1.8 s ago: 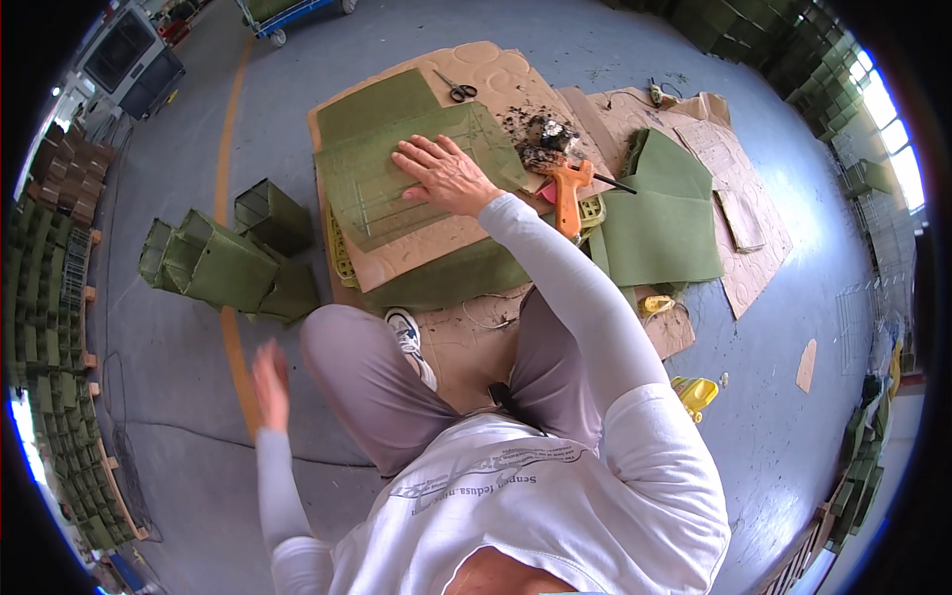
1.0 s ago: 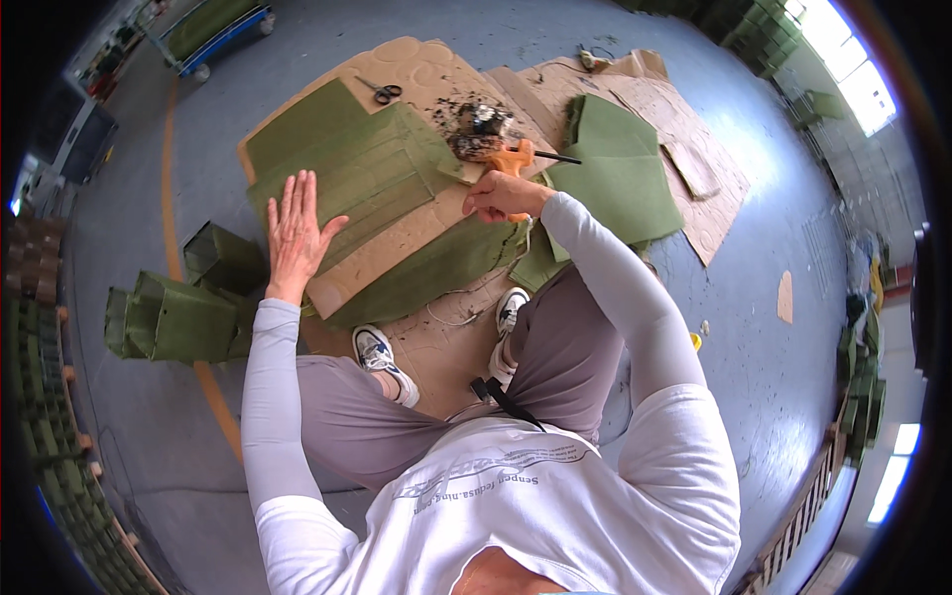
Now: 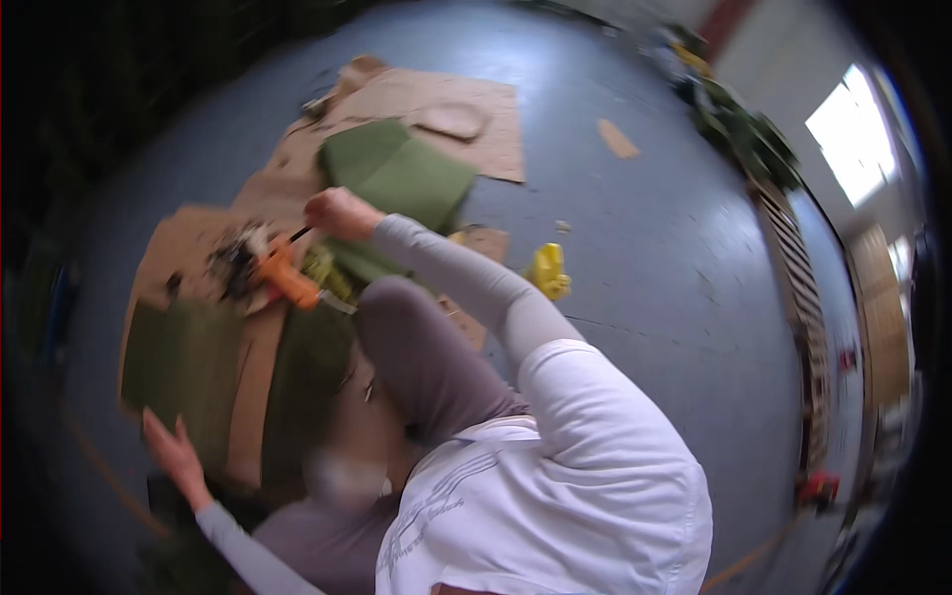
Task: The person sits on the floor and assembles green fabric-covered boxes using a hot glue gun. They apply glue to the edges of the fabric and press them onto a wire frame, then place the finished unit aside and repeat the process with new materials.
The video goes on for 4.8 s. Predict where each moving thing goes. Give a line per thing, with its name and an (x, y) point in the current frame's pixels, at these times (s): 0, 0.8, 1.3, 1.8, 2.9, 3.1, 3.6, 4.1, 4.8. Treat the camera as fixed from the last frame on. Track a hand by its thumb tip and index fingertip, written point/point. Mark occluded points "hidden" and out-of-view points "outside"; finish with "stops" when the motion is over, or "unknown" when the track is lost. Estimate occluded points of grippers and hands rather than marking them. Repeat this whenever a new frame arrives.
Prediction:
left hand: (175, 419)/(146, 411) (134, 418)/(122, 421) (139, 408)/(132, 409) (162, 410)/(142, 389) (199, 521)/(188, 519) (142, 448)/(152, 451) (142, 409)/(138, 412) (140, 399)/(137, 400) (141, 400)/(137, 399)
right hand: (314, 223)/(317, 217) (220, 300)/(225, 299) (214, 310)/(221, 305) (217, 310)/(222, 304) (218, 307)/(223, 303) (213, 311)/(218, 309) (200, 281)/(207, 293) (190, 283)/(195, 285) (185, 278)/(184, 272)

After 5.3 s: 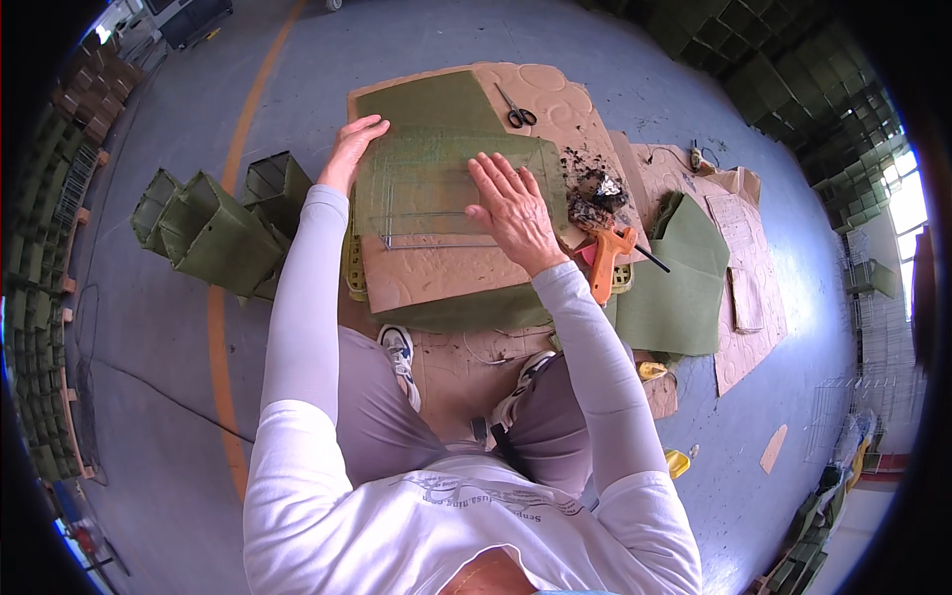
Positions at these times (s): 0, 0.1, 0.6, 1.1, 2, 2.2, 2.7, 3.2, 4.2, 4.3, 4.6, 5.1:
green mesh fabric sheet: (451, 181) (448, 181) (451, 186) (452, 179) (455, 200) stops
left hand: (388, 123)/(381, 116) (380, 121)/(373, 116) (427, 221)/(417, 170) (427, 225)/(420, 176) (429, 247)/(417, 195) (412, 230)/(385, 180) (370, 240)/(353, 216) (368, 242)/(349, 216) (368, 242)/(347, 215) (369, 242)/(347, 215) (369, 240)/(348, 215) (371, 223)/(345, 197)

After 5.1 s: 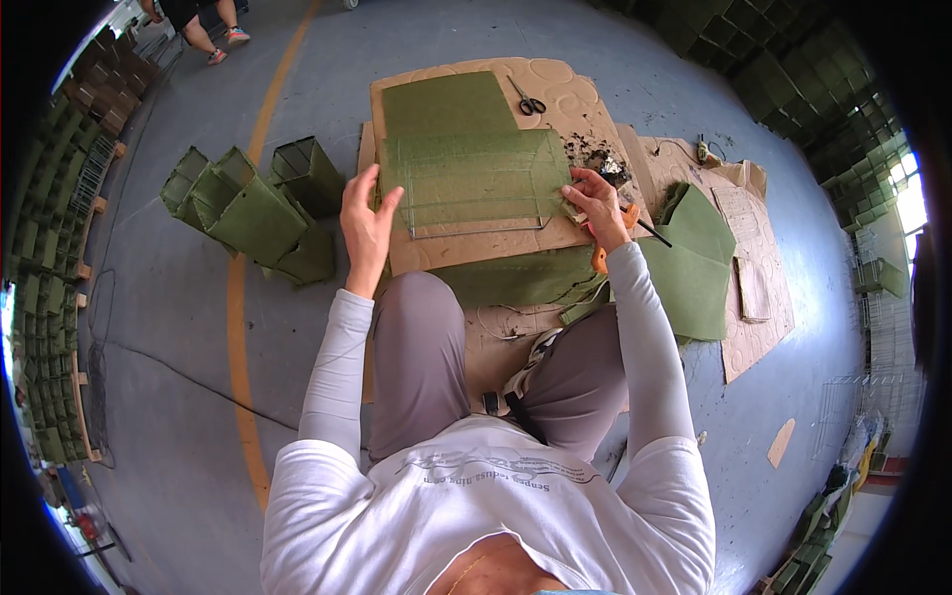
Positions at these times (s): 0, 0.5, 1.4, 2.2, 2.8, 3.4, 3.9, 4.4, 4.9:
left hand: (399, 189)/(376, 166) (397, 191)/(374, 167) (397, 187)/(375, 165) (396, 188)/(374, 166) (394, 188)/(371, 165) (396, 187)/(374, 167) (454, 211)/(451, 162) (447, 209)/(446, 165) (449, 206)/(444, 165)
right hand: (564, 187)/(567, 172) (568, 193)/(568, 179) (564, 195)/(579, 166) (572, 193)/(574, 178) (592, 181)/(597, 169) (483, 238)/(486, 189) (480, 238)/(484, 188) (503, 232)/(520, 183) (502, 226)/(519, 181)

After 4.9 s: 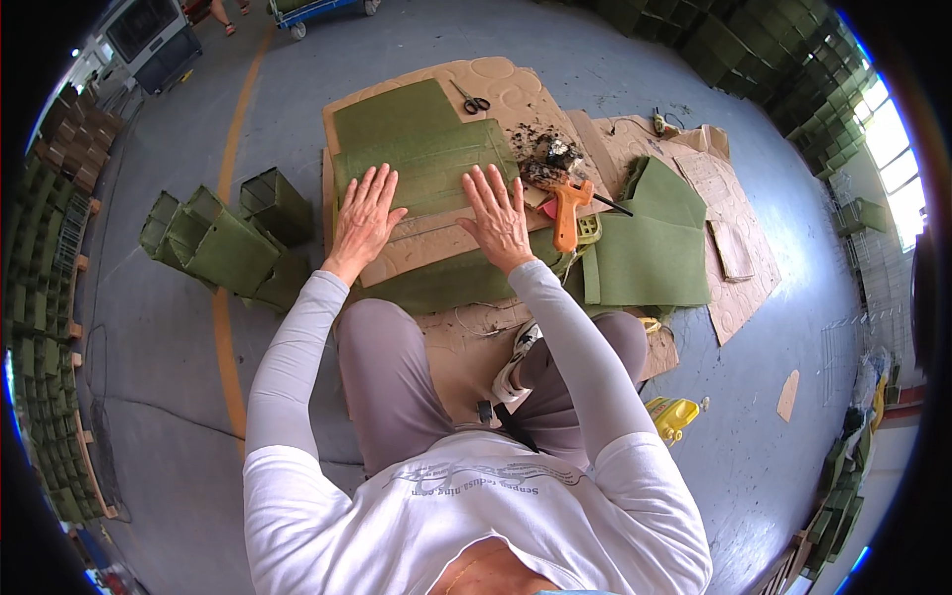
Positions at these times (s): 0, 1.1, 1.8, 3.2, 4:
orange hot glue gun: (568, 198) (568, 198) (567, 197) (638, 161) (468, 259)
left hand: (405, 211)/(394, 172) (427, 205)/(425, 167) (430, 205)/(424, 168) (433, 214)/(431, 169) (426, 180)/(426, 166)
right hand: (459, 222)/(468, 176) (472, 212)/(487, 167) (549, 222)/(564, 224) (639, 165)/(633, 147) (476, 288)/(479, 271)

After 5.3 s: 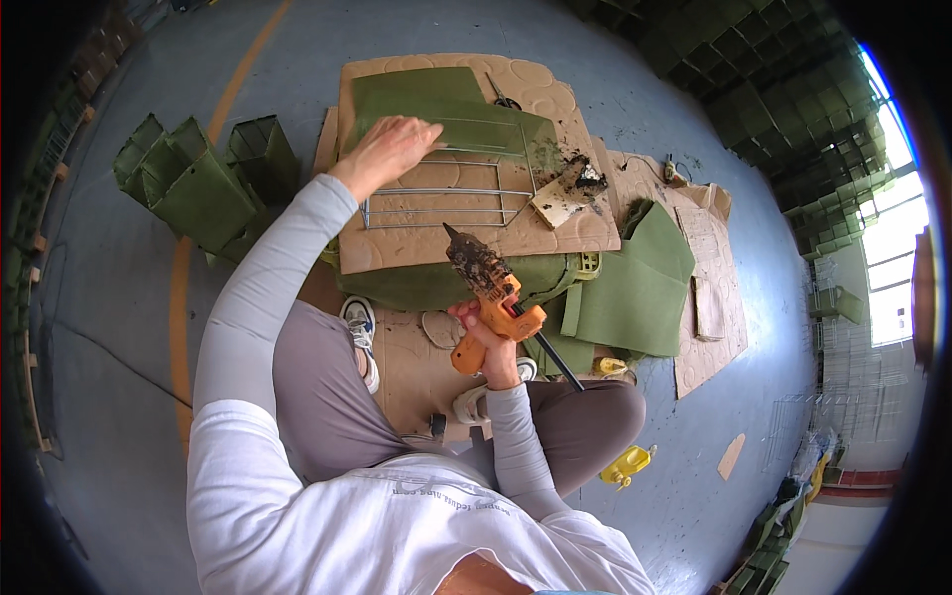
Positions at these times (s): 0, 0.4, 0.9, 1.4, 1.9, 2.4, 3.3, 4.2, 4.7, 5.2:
orange hot glue gun: (494, 297) (475, 280) (427, 268) (424, 268) (421, 269) (428, 269) (446, 271) (455, 274) (465, 277) (470, 276)
left hand: (430, 145)/(432, 132) (453, 142)/(421, 158) (443, 142)/(406, 164) (441, 143)/(420, 158) (441, 141)/(415, 162) (438, 139)/(419, 158) (437, 140)/(414, 162) (437, 139)/(421, 157) (437, 141)/(423, 153) (435, 139)/(413, 161)
right hand: (467, 319)/(472, 305) (444, 304)/(449, 291) (400, 295)/(403, 292) (396, 295)/(400, 287) (395, 296)/(400, 288) (399, 295)/(404, 284) (415, 294)/(420, 287) (424, 295)/(428, 287) (431, 294)/(437, 287) (438, 293)/(444, 288)

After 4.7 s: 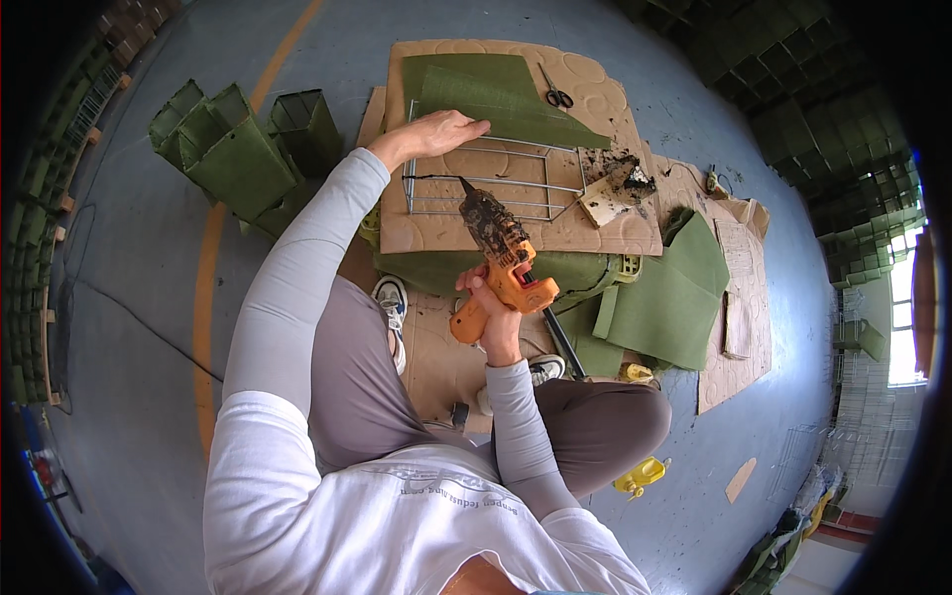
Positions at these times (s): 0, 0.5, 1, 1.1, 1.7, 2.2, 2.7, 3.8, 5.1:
orange hot glue gun: (507, 266) (512, 266) (521, 267) (523, 268) (533, 269) (545, 271) (554, 273) (541, 268) (538, 268)
left hand: (489, 126)/(472, 137) (487, 124)/(462, 144) (486, 124)/(453, 144) (487, 125)/(451, 144) (488, 125)/(444, 139) (487, 126)/(450, 145) (481, 130)/(458, 138) (482, 127)/(467, 131) (483, 126)/(456, 142)
right hand: (472, 281)/(478, 274) (478, 281)/(485, 275) (489, 280)/(496, 275) (492, 279)/(498, 274) (500, 284)/(509, 274) (513, 282)/(521, 272) (521, 283)/(529, 275) (509, 281)/(516, 274) (505, 281)/(512, 275)

